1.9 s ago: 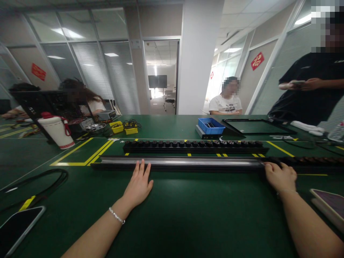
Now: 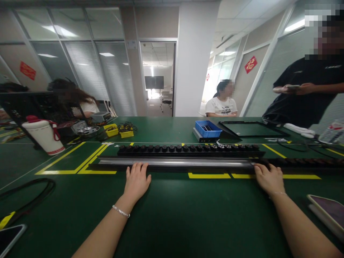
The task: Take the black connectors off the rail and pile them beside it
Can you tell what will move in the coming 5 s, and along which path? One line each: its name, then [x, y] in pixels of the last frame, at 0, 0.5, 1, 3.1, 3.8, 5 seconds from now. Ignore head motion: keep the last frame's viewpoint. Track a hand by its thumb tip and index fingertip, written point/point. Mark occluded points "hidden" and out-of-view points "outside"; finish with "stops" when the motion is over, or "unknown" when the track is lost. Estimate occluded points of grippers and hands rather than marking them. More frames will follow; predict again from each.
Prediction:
black connector: [261, 163] [261, 165] [262, 165] [258, 164] hidden [248, 164]

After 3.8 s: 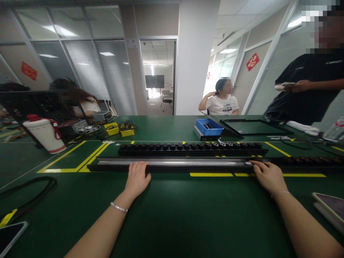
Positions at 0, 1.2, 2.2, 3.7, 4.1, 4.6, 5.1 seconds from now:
black connector: hidden [250, 162] [247, 162] [241, 161] [239, 161] [235, 161] [232, 161]
left hand: [148, 173]/[149, 165] [148, 174]/[149, 165] [154, 178]/[157, 162] stops

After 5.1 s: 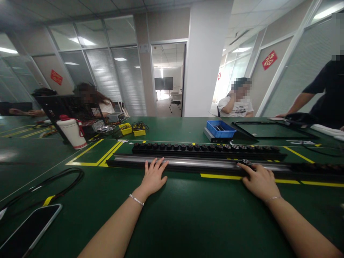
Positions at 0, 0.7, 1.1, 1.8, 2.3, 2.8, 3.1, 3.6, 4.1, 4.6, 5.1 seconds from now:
black connector: [245, 164] [241, 163] [238, 163] [235, 162] [234, 163] [233, 163] [232, 163] [229, 163] [227, 162] [226, 162] [222, 162]
right hand: [245, 175]/[240, 163] [243, 175]/[236, 164] [241, 175]/[234, 163] [239, 175]/[232, 164] [235, 175]/[229, 164] [235, 176]/[228, 164] [235, 176]/[227, 164] [234, 177]/[225, 165] [233, 177]/[224, 165] [232, 177]/[223, 165] [225, 176]/[218, 165]

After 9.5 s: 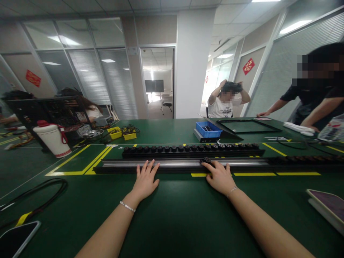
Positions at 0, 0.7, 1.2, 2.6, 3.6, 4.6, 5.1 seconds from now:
black connector: [205, 161] [206, 162] [206, 162] [202, 161] [199, 162] stops
right hand: [210, 174]/[203, 164] [211, 175]/[202, 163] [207, 173]/[202, 162] [205, 174]/[199, 163] [204, 176]/[196, 164] stops

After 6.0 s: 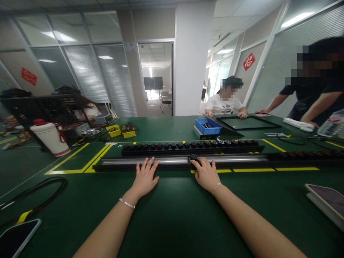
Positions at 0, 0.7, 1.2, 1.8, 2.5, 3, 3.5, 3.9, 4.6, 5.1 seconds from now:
black connector: [193, 158] [192, 159] [191, 158] [190, 159] [188, 158] [187, 158] [186, 158] [186, 158] [184, 158] [183, 158]
right hand: [199, 172]/[191, 161] [198, 172]/[189, 161] [196, 172]/[189, 161] [191, 171]/[186, 160] [190, 172]/[184, 161] [190, 172]/[184, 161] [190, 173]/[183, 161] [189, 173]/[183, 161] [188, 173]/[181, 161] [185, 173]/[179, 161]

